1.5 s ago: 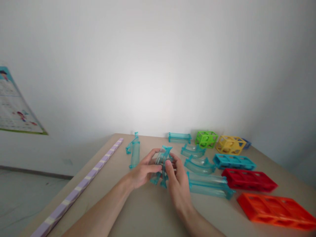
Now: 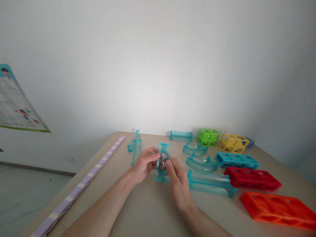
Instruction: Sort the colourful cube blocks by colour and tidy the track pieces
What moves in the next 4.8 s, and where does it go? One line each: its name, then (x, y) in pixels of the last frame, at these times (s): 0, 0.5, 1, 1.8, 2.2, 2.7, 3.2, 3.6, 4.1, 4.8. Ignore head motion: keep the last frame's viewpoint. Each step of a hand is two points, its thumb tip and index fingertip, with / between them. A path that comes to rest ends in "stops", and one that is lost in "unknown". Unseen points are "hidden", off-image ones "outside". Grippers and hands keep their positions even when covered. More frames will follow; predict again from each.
short curved teal track: (163, 163) (163, 162) (162, 158) (164, 150) (161, 149) (165, 146) (170, 143) (175, 147) (168, 144) (167, 145)
left hand: (161, 155)/(161, 156) (162, 155)/(161, 158) (157, 160)/(161, 150) (162, 160)/(164, 154) (158, 157)/(159, 154) unknown
right hand: (168, 161)/(160, 159) (168, 163)/(164, 154) (166, 171)/(165, 154) (165, 177)/(159, 161) (162, 179)/(156, 171) (163, 173)/(155, 172) (163, 175)/(154, 172) (163, 176)/(155, 173) (163, 177)/(155, 175) (164, 175)/(156, 177)

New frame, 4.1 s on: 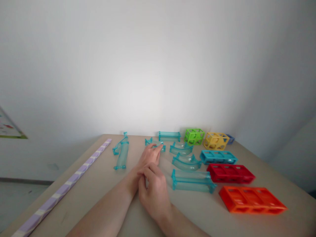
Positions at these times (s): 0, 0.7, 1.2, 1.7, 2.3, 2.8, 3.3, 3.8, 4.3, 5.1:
wavy teal track piece: (119, 144) (119, 144) (120, 143) (126, 146) (131, 147) (136, 155) (131, 146) (131, 145) (131, 149) (137, 162)
wavy teal track piece: (122, 155) (122, 155) (122, 155) (132, 159) (136, 162) (141, 172) (148, 164) (151, 162) (147, 164) (147, 167)
left hand: (159, 151)/(163, 146) (154, 154)/(162, 151) (120, 146)/(118, 140) (118, 153)/(119, 147) (126, 158)/(127, 152) (135, 163)/(136, 161) (133, 154)/(134, 152) (133, 148)/(135, 153) (126, 143)/(136, 161) (140, 153)/(144, 158)
right hand: (145, 179)/(137, 178) (146, 177)/(138, 180) (145, 180)/(136, 175) (142, 183)/(135, 170) (140, 176)/(140, 164) (141, 169)/(143, 167) (149, 163)/(156, 154) (153, 160)/(157, 156) (151, 159)/(151, 166) (147, 160)/(150, 163)

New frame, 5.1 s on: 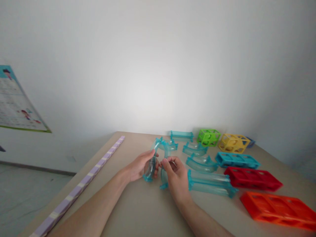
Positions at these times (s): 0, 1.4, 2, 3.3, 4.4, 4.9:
wavy teal track piece: (153, 160) (150, 169) (150, 170) (149, 169) (153, 161) (162, 160)
wavy teal track piece: (165, 165) (166, 170) (164, 173) (162, 170) (150, 171) (161, 169)
left hand: (155, 151)/(159, 156) (159, 157)/(155, 161) (161, 162)/(157, 165) (154, 150)/(157, 158) (141, 145)/(142, 145) (150, 157)/(152, 148)
right hand: (164, 159)/(166, 162) (163, 159)/(165, 165) (162, 164)/(168, 149) (163, 163)/(169, 149) (163, 176)/(152, 167) (161, 176)/(149, 172)

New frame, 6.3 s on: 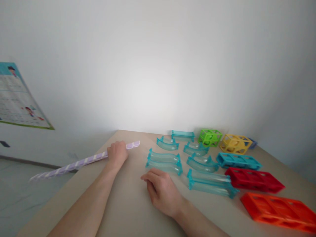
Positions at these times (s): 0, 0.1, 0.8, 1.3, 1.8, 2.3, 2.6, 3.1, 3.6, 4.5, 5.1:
purple and white snake puzzle: (90, 160) (102, 150) (138, 147) (125, 169) (131, 168) (131, 168) (131, 167) (144, 159) (139, 156) (127, 148) (129, 138)
left hand: (122, 148)/(124, 148) (121, 144)/(125, 145) (149, 152)/(148, 160) unknown
right hand: (150, 182)/(139, 181) (149, 183)/(139, 179) (152, 171)/(147, 178) outside/(133, 218) (146, 197)/(139, 187) (142, 195)/(137, 189) (142, 190)/(137, 188) (150, 172)/(148, 178) (146, 178)/(142, 188) (149, 171)/(145, 182) (152, 173)/(147, 183)

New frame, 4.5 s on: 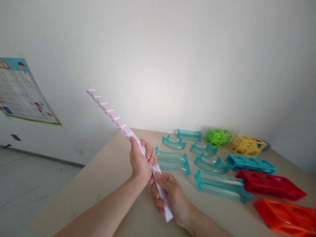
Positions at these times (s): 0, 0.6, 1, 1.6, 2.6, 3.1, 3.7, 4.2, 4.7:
purple and white snake puzzle: (140, 147) (140, 136) (178, 126) (220, 148) (222, 169) (175, 179) (180, 185) (171, 186) (162, 182)
left hand: (133, 137)/(144, 147) (142, 142)/(157, 156) (168, 153)/(168, 163) (167, 155)/(167, 164) (171, 152)/(172, 163) (163, 144)/(163, 152) (171, 152)/(171, 158) (167, 148)/(168, 157) (158, 141)/(162, 148)
right hand: (158, 171)/(153, 182) (161, 173)/(156, 183) (157, 173)/(157, 183) (161, 168)/(157, 180) (176, 158)/(176, 166) (167, 167)/(166, 161) (173, 157)/(168, 168) (168, 161)/(163, 178) (156, 174)/(158, 190)

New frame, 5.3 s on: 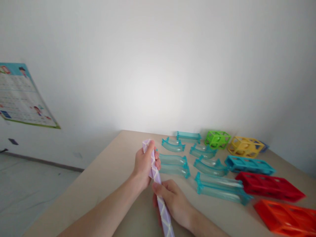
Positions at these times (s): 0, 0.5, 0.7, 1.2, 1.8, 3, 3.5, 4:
purple and white snake puzzle: (157, 183) (162, 187) (164, 188) (185, 172) (188, 165) (183, 159) (184, 158) (176, 149)
left hand: (154, 140)/(155, 149) (154, 144)/(157, 151) (155, 149)/(160, 155) (160, 144)/(160, 149) (175, 170)/(173, 161) (169, 161)/(173, 159) (168, 159)/(175, 164) (176, 167)/(175, 156)
right hand: (154, 182)/(154, 206) (160, 175)/(162, 203) (161, 175)/(163, 203) (168, 165)/(166, 170) (176, 159)/(176, 178) (182, 160)/(174, 162) (179, 163)/(171, 162) (174, 162)/(171, 157)

